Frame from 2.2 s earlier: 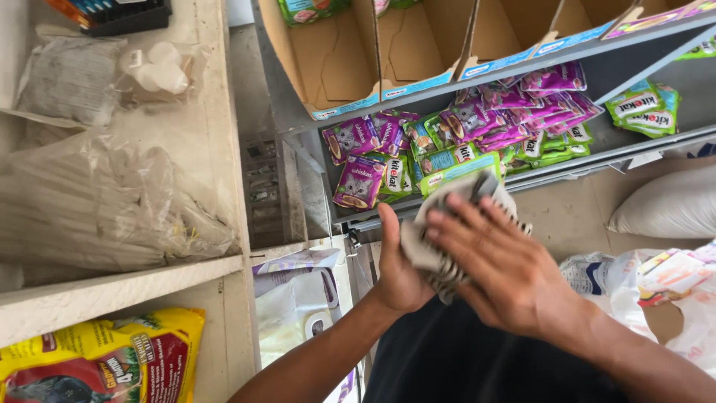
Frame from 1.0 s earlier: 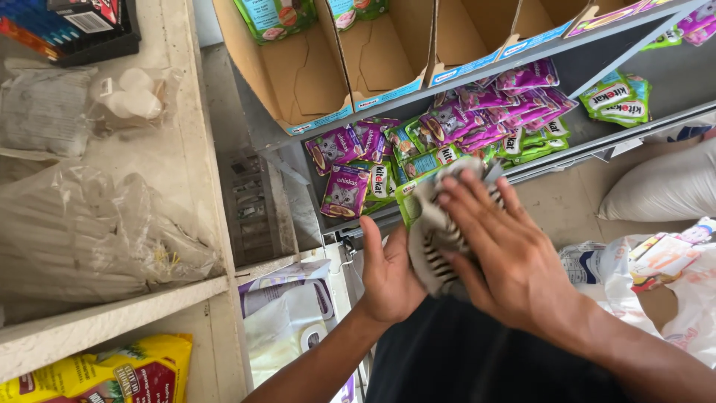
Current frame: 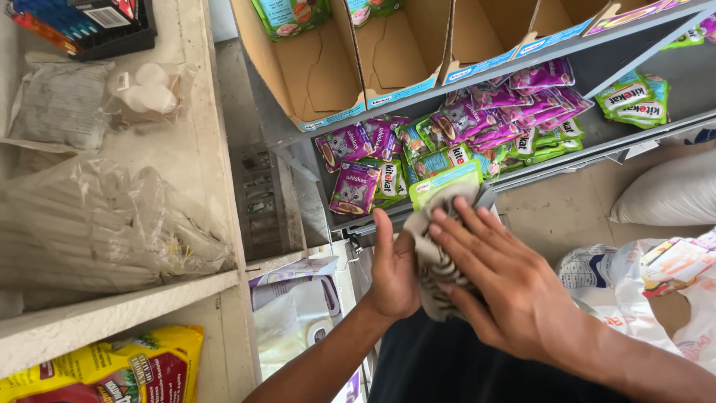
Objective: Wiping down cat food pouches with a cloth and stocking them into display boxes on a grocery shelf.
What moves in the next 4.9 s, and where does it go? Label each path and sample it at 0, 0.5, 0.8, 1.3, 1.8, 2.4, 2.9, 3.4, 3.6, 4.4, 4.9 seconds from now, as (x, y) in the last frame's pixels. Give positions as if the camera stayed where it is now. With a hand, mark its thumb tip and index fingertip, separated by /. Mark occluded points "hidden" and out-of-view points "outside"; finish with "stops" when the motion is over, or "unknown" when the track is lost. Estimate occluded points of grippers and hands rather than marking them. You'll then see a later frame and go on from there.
grey striped cloth: (445, 252) (443, 239) (443, 236) (450, 221) (443, 263) (441, 251) (448, 252) (443, 239) (435, 251) (442, 260) (445, 236)
green Kitekat Junior pouch: (447, 193) (434, 193) (429, 191) (421, 202) (432, 194) (435, 194) (441, 193) (423, 199) (426, 197) (428, 199) (421, 200)
left hand: (375, 217)/(456, 206) (363, 218)/(444, 203) (369, 213)/(447, 197) (367, 210)/(450, 194) (361, 213)/(437, 196) (369, 210)/(448, 198) (366, 210)/(445, 198) (357, 211)/(438, 194) (359, 210)/(437, 192) stops
right hand: (450, 285)/(438, 222) (452, 280)/(443, 216) (454, 278)/(435, 220) (451, 259)/(435, 205) (457, 289)/(438, 231) (454, 283)/(432, 226) (448, 295)/(419, 245) (445, 282)/(438, 226) (452, 282)/(428, 229) (446, 300)/(429, 244) (452, 280)/(431, 228)

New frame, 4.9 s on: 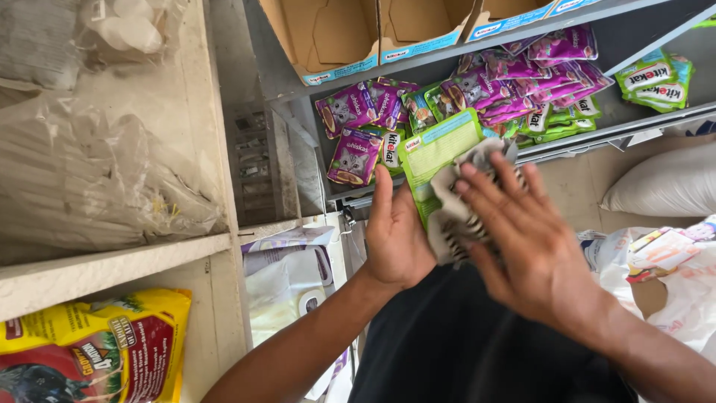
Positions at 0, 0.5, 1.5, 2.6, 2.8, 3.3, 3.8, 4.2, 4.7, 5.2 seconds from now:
grey striped cloth: (468, 205) (459, 229) (480, 212) (507, 192) (467, 212) (470, 189) (470, 203) (466, 224) (479, 227) (606, 157)
green Kitekat Junior pouch: (444, 165) (445, 163) (425, 165) (435, 168) (468, 159) (443, 164) (443, 154) (444, 157) (445, 160) (531, 123)
left hand: (379, 171)/(457, 158) (395, 170)/(455, 145) (388, 164)/(441, 130) (364, 163)/(441, 138) (384, 169)/(471, 166) (380, 169)/(469, 159) (397, 177)/(476, 167) (400, 191)/(473, 171) (395, 177)/(466, 144) (417, 128)/(429, 106)
right hand: (469, 252)/(454, 195) (473, 268)/(450, 213) (474, 263)/(462, 207) (519, 235)/(503, 184) (473, 254)/(449, 208) (467, 224)/(462, 161) (468, 236)/(449, 175) (439, 262)/(438, 194) (461, 241)/(457, 165) (589, 156)/(580, 135)

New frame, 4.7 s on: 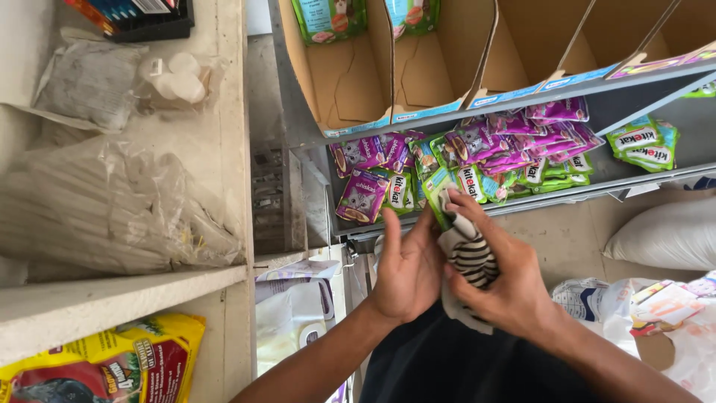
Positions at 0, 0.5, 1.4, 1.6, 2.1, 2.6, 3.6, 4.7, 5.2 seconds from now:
grey striped cloth: (470, 263) (592, 204) (474, 155) (439, 147) (408, 130) (407, 136) (404, 138) (407, 130) (566, 212)
green Kitekat Junior pouch: (440, 199) (523, 169) (399, 47) outside outside outside (345, 1) outside hidden
left hand: (393, 213)/(460, 186) (414, 171)/(426, 152) (372, 34)/outside outside outside outside (378, 28)/(376, 35) (383, 13)/(370, 15) (464, 147)/(469, 153)
right hand: (453, 275)/(451, 204) (576, 202)/(568, 182) (456, 168)/(465, 114) (425, 160)/(432, 94) (402, 157)/(393, 113) (403, 157)/(396, 111) (395, 159)/(399, 119) (395, 151)/(399, 100) (581, 196)/(561, 167)

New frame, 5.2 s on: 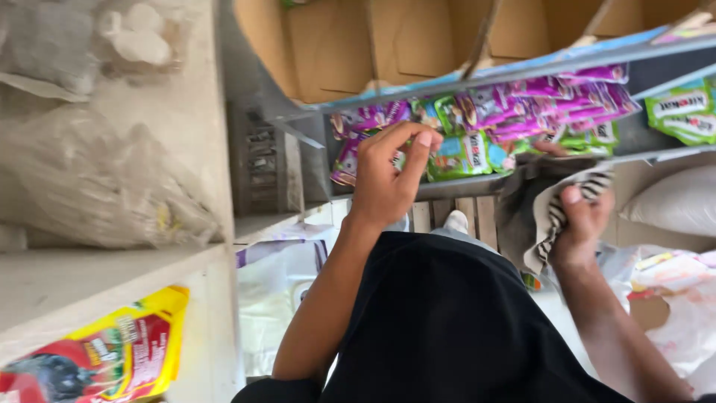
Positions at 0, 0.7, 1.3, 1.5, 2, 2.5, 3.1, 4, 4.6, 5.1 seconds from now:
grey striped cloth: (550, 207) (638, 260) (677, 272) (517, 260) (455, 255) (440, 280) (442, 284) (429, 284) (427, 286) (421, 311)
green Kitekat Junior pouch: (460, 154) (462, 146) (493, 205) (478, 206) (431, 219) (458, 220) (449, 227) (465, 220) (444, 221) (444, 239)
left hand: (429, 141)/(438, 145) (449, 146)/(445, 130) (478, 211)/(492, 194) (438, 201)/(495, 198) (377, 218)/(456, 217) (375, 220)/(454, 228) (378, 230)/(455, 237) (388, 239)/(458, 239) (379, 230)/(455, 235) (378, 235)/(455, 236)
right hand: (568, 192)/(552, 154) (682, 208)/(617, 201) outside/(618, 222) (509, 296)/(521, 233) (429, 290)/(460, 227) (427, 314)/(421, 262) (434, 319)/(435, 260) (426, 319)/(420, 260) (424, 318)/(420, 261) (418, 343)/(421, 284)

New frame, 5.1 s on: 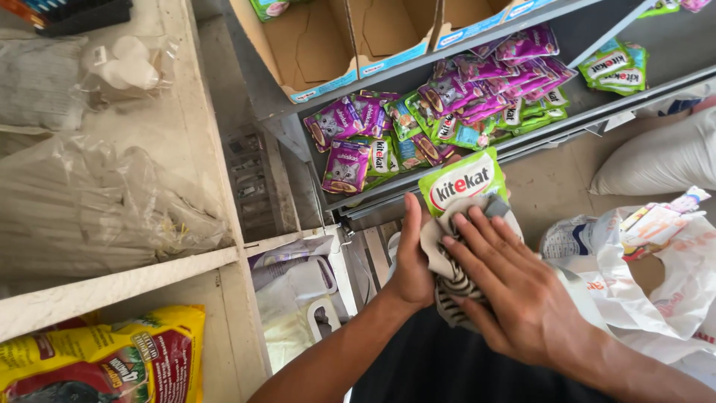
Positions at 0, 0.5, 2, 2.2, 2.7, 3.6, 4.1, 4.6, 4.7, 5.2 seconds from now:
grey striped cloth: (461, 257) (476, 237) (483, 239) (491, 223) (480, 233) (483, 249) (479, 253) (487, 236) (479, 259) (456, 261)
green Kitekat Junior pouch: (464, 190) (474, 183) (475, 188) (454, 207) (467, 190) (471, 194) (475, 197) (468, 195) (472, 197) (407, 230)
left hand: (404, 200)/(474, 187) (411, 204)/(488, 201) (414, 201)/(490, 197) (417, 202)/(490, 193) (416, 201)/(485, 194) (398, 193)/(485, 191) (404, 198)/(485, 197) (398, 197)/(483, 196) (402, 200)/(486, 201) (369, 276)/(408, 223)
right hand: (464, 291)/(456, 229) (474, 283)/(471, 219) (486, 278)/(479, 218) (485, 259)/(483, 199) (480, 275)/(465, 218) (483, 279)/(479, 219) (480, 294)/(463, 236) (478, 276)/(476, 220) (478, 305)/(464, 247) (484, 293)/(440, 260)

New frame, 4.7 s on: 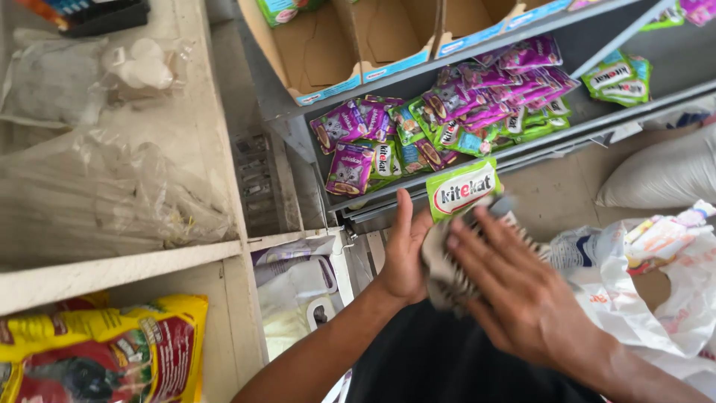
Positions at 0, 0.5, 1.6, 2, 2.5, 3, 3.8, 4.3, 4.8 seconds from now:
grey striped cloth: (470, 255) (447, 256) (547, 358) (574, 371) (561, 349) (580, 330) (564, 311) (612, 335) (593, 321)
green Kitekat Junior pouch: (465, 196) (401, 224) (501, 377) (511, 380) (506, 354) (506, 320) (516, 335) (526, 336) (534, 350)
left hand: (397, 196)/(479, 200) (363, 269)/(402, 218) outside/(481, 362) outside/(481, 364) outside/(486, 338) (519, 380)/(493, 307) (544, 397)/(494, 317) outside/(508, 320) (541, 389)/(502, 323)
right hand: (468, 300)/(454, 243) (474, 289)/(431, 254) (582, 354)/(541, 375) (608, 361)/(571, 389) (581, 345)/(541, 351) (615, 327)/(570, 338) (596, 311)/(554, 323) (642, 334)/(599, 347) (629, 320)/(586, 328)

